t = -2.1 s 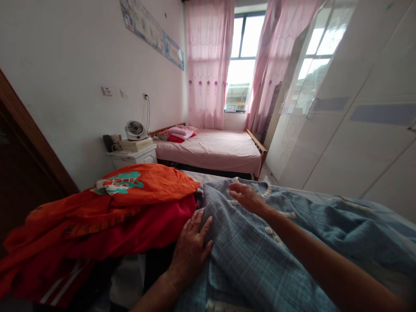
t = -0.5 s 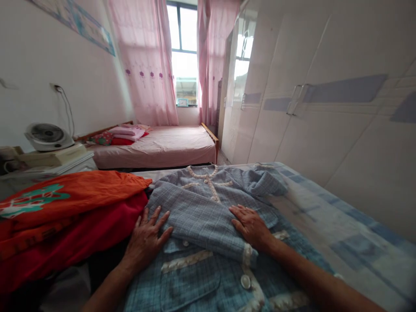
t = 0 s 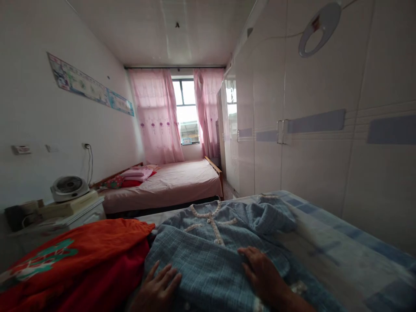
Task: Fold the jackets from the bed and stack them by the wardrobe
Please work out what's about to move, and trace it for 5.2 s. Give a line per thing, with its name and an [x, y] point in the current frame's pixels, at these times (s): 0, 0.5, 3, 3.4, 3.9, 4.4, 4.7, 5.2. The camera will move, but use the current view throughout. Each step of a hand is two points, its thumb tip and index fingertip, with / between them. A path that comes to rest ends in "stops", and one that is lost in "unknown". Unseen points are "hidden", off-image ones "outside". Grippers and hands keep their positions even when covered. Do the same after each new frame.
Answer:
light blue tweed jacket with white trim: [221, 260] [221, 260] [220, 261] [207, 252] [222, 279] [212, 300] outside outside
left hand: [164, 289]/[181, 279] [159, 274]/[172, 267] [180, 249]/[177, 238] [180, 249]/[177, 238] [200, 246]/[194, 232] unknown
right hand: [246, 265]/[237, 253] [240, 253]/[232, 238] [267, 190]/[265, 194] [222, 274]/[204, 264] [316, 285]/[316, 275] outside outside [269, 301]/[249, 279]

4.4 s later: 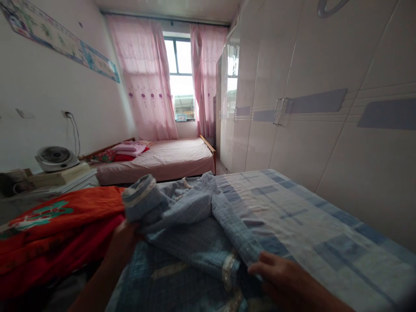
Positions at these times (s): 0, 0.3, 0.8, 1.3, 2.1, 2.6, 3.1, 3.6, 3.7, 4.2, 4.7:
light blue tweed jacket with white trim: [195, 243] [189, 249] [189, 252] [201, 247] [209, 240] [209, 244] [206, 239] [207, 231] [208, 227] [209, 223] [209, 223]
right hand: [270, 277]/[254, 275] [255, 263]/[246, 267] [242, 246]/[229, 232] [259, 226]/[248, 217] [255, 206]/[249, 201] [244, 206]/[237, 204] [245, 211]/[230, 202] [224, 198]/[229, 198] [226, 196]/[229, 198] [227, 193]/[231, 198] [243, 193]/[242, 196]

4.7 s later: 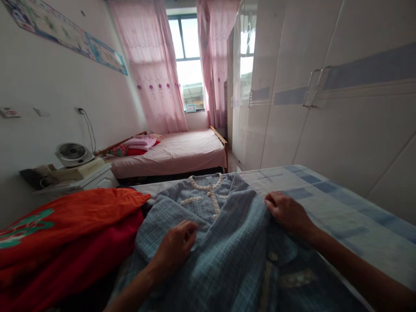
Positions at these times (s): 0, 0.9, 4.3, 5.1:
light blue tweed jacket with white trim: [221, 243] [219, 250] [221, 244] [221, 232]
left hand: [196, 233]/[200, 233] [142, 238]/[146, 234] unknown
right hand: [267, 202]/[265, 205] [259, 306]/[242, 284] [260, 230]/[253, 223] [277, 224]/[268, 222]

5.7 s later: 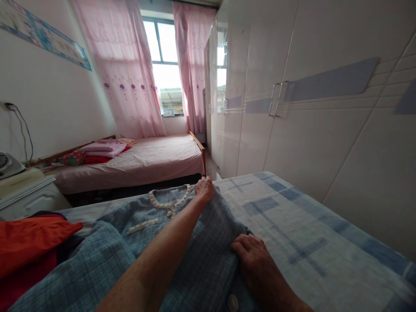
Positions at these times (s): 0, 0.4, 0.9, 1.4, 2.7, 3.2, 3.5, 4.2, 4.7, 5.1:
light blue tweed jacket with white trim: [188, 260] [188, 280] [188, 280] [188, 280] [180, 266] [156, 296] outside outside outside outside
left hand: [218, 183]/[215, 180] outside/[205, 270] outside unknown
right hand: [245, 256]/[231, 254] [246, 260]/[227, 243] [264, 276]/[255, 248] unknown

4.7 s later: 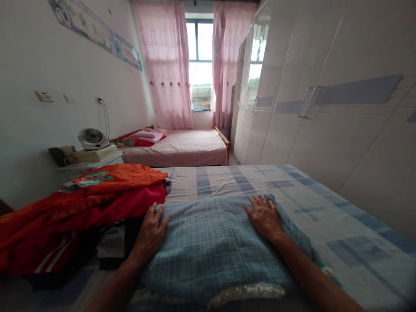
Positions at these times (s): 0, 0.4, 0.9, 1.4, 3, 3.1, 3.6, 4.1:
light blue tweed jacket with white trim: [221, 243] [218, 244] [223, 242] [260, 228] [266, 236] [268, 235] [277, 186] hidden
left hand: [166, 216]/[164, 207] [158, 240]/[159, 244] [178, 216]/[180, 213] [279, 195]/[276, 191] [263, 238]/[271, 237] [262, 237]/[270, 238] [234, 216]/[236, 202] [235, 228]/[238, 220]
right hand: [247, 207]/[250, 198] [216, 209]/[220, 195] [217, 226]/[218, 211] [281, 219]/[267, 215] [273, 215]/[265, 217] [274, 221]/[263, 213] [293, 178]/[293, 172] unknown

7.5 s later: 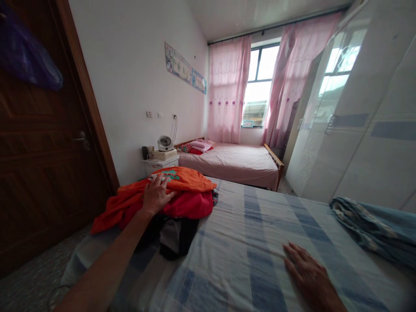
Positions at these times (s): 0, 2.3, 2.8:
orange jacket with green globe print: [162, 184] outside outside
left hand: [174, 190]/[172, 180] [266, 207]/[278, 202] [263, 252]/[271, 253]

